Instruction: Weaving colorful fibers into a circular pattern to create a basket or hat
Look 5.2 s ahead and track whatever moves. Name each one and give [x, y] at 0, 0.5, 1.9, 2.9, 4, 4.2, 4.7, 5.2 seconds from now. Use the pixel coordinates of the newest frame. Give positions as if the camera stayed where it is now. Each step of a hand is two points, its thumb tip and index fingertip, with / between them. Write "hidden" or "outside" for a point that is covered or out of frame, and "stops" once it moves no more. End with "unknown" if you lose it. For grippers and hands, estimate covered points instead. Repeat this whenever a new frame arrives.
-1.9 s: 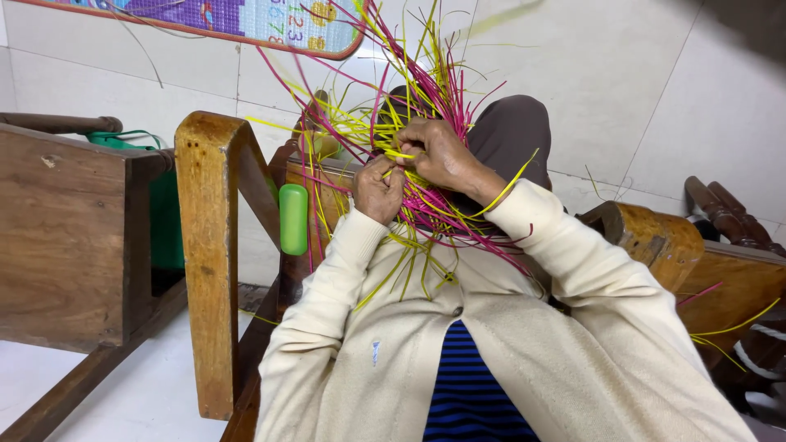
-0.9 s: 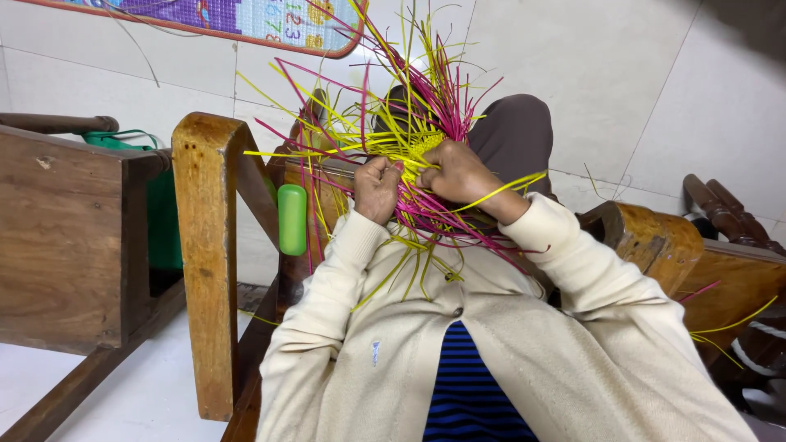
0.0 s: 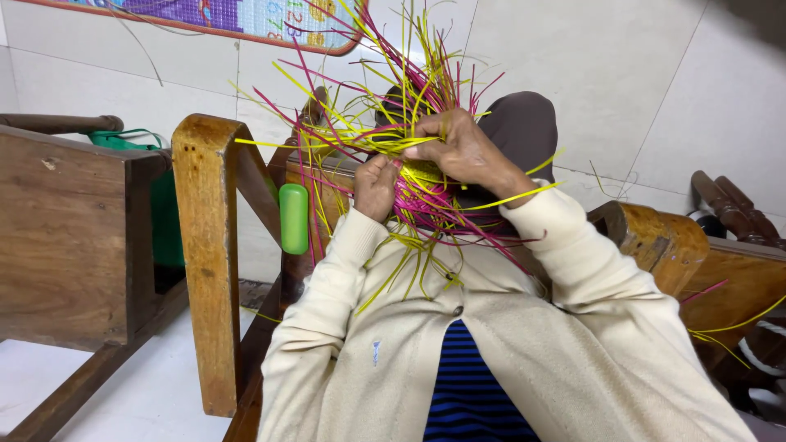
left hand: [395, 164]/[399, 178] [405, 164]/[402, 167] [404, 156]/[394, 156] [387, 162]/[392, 169] [401, 165]/[407, 166] [395, 165]/[402, 169] [400, 166]/[401, 171] [393, 164]/[396, 162]
right hand: [406, 153]/[416, 158] [542, 152]/[447, 190] [369, 270]/[373, 271] [419, 185]/[418, 162] [412, 174]/[409, 180] [419, 179]/[423, 179] [400, 146]/[397, 154] [401, 161]/[403, 157]

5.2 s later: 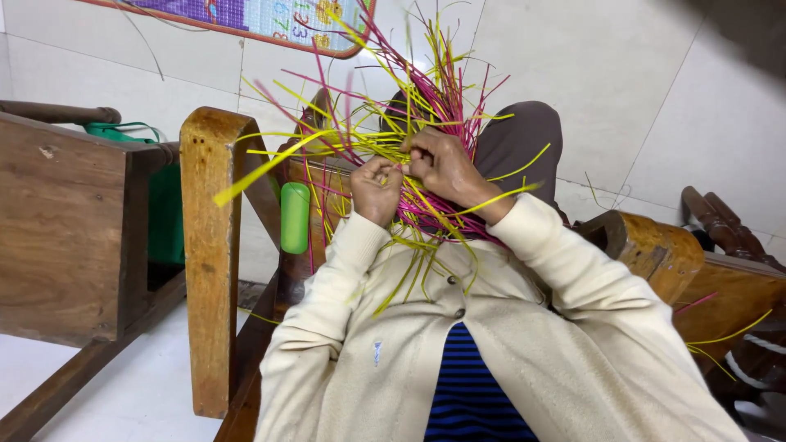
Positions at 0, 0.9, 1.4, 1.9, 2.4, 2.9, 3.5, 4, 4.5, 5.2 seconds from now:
left hand: [397, 166]/[400, 164] [394, 166]/[406, 166] [405, 171]/[405, 171] [398, 167]/[400, 159] [404, 167]/[405, 169] [402, 170]/[406, 171] [394, 149]/[396, 167] [403, 172]/[397, 164] [390, 172]/[395, 173] [392, 171]/[394, 183]
right hand: [407, 162]/[409, 159] [415, 177]/[411, 180] [380, 165]/[376, 167] [404, 162]/[401, 159] [424, 171]/[424, 173] [418, 183]/[423, 186] [417, 201]/[420, 194] [421, 197]/[423, 164] [406, 163]/[391, 157] [406, 158]/[399, 156]

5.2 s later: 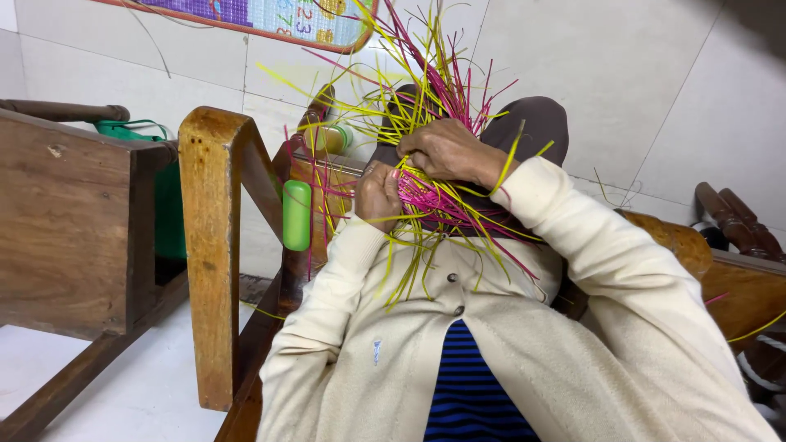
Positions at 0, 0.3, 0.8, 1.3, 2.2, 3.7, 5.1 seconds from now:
left hand: [392, 169]/[395, 182] [394, 162]/[395, 171] [403, 150]/[405, 161] [400, 146]/[401, 152] [420, 165]/[420, 167] [412, 159]/[418, 159] [397, 147]/[398, 151]
right hand: [406, 157]/[399, 154] [423, 181]/[406, 144] [436, 176]/[431, 181] [433, 180]/[429, 185] [411, 141]/[408, 137] [424, 145]/[422, 141] [413, 175]/[426, 173]

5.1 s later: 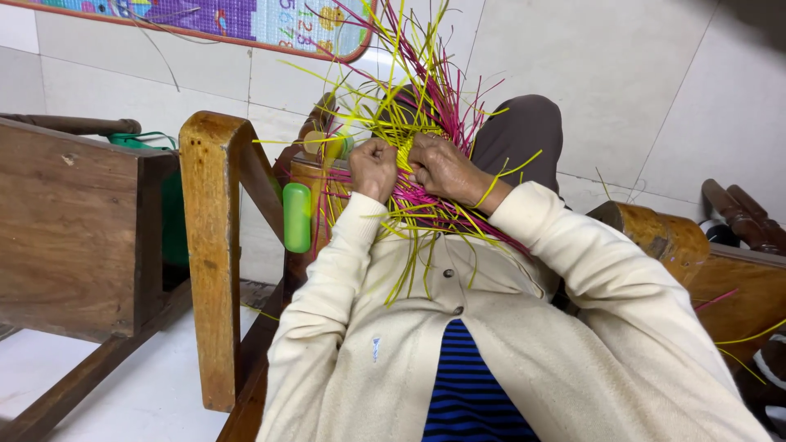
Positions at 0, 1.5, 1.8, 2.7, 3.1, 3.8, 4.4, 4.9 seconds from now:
left hand: [391, 147]/[392, 151] [411, 180]/[407, 162] [398, 175]/[395, 165] [393, 171]/[392, 165] [387, 169]/[380, 156] [392, 169]/[386, 152] [393, 169]/[393, 162] [397, 167]/[394, 167]
right hand: [406, 173]/[419, 171] [436, 169]/[427, 152] [431, 151]/[423, 134] [430, 156]/[425, 142] [432, 170]/[434, 172] [428, 168]/[433, 171] [414, 149]/[411, 152] [422, 148]/[408, 148]

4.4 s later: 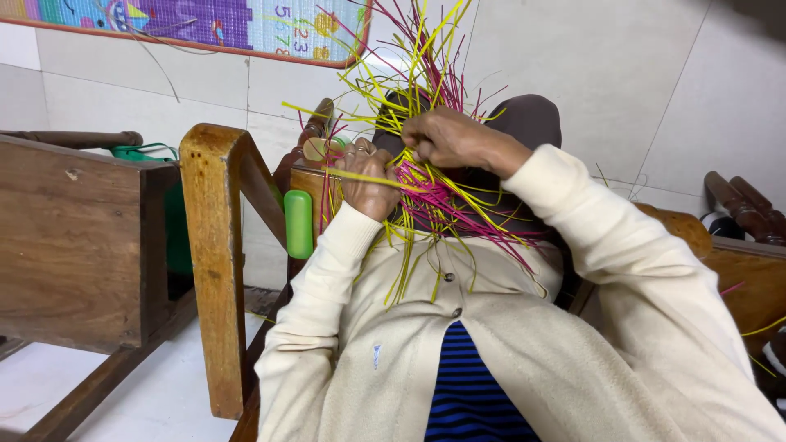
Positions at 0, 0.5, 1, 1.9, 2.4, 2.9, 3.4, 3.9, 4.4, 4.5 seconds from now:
left hand: [392, 171]/[392, 165] [396, 169]/[393, 170] [395, 172]/[393, 184] [388, 177]/[387, 187] [384, 162]/[374, 162] [394, 150]/[401, 161] [404, 151]/[398, 166] [391, 151]/[398, 165] [393, 148]/[401, 156] [393, 148]/[401, 155]
right hand: [412, 152]/[409, 154] [419, 150]/[406, 150] [417, 159]/[418, 156] [403, 157]/[394, 156] [423, 181]/[431, 174] [428, 138]/[427, 134] [437, 163]/[440, 163] [433, 183]/[434, 184] [422, 169]/[420, 161] [424, 170]/[428, 171]

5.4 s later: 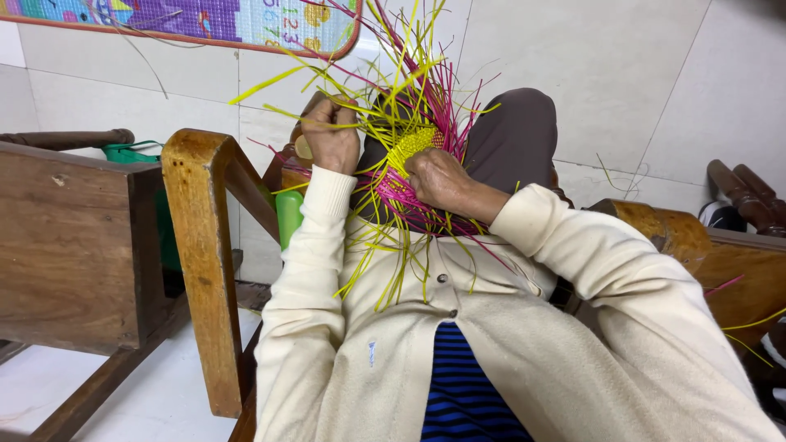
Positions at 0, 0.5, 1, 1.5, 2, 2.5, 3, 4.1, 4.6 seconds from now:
left hand: [348, 103]/[354, 106] [386, 143]/[387, 148] [343, 111]/[347, 114] [356, 206]/[359, 193] [387, 184]/[374, 174] [390, 176]/[392, 172] [392, 173]/[389, 167] [391, 173]/[360, 139] [397, 170]/[382, 161]
right hand: [413, 179]/[419, 182] [411, 179]/[418, 182] [412, 178]/[420, 180] [414, 175]/[423, 180] [413, 175]/[423, 178] [420, 154]/[427, 164] [418, 179]/[429, 176] [420, 174]/[420, 153] [429, 165]/[430, 164]

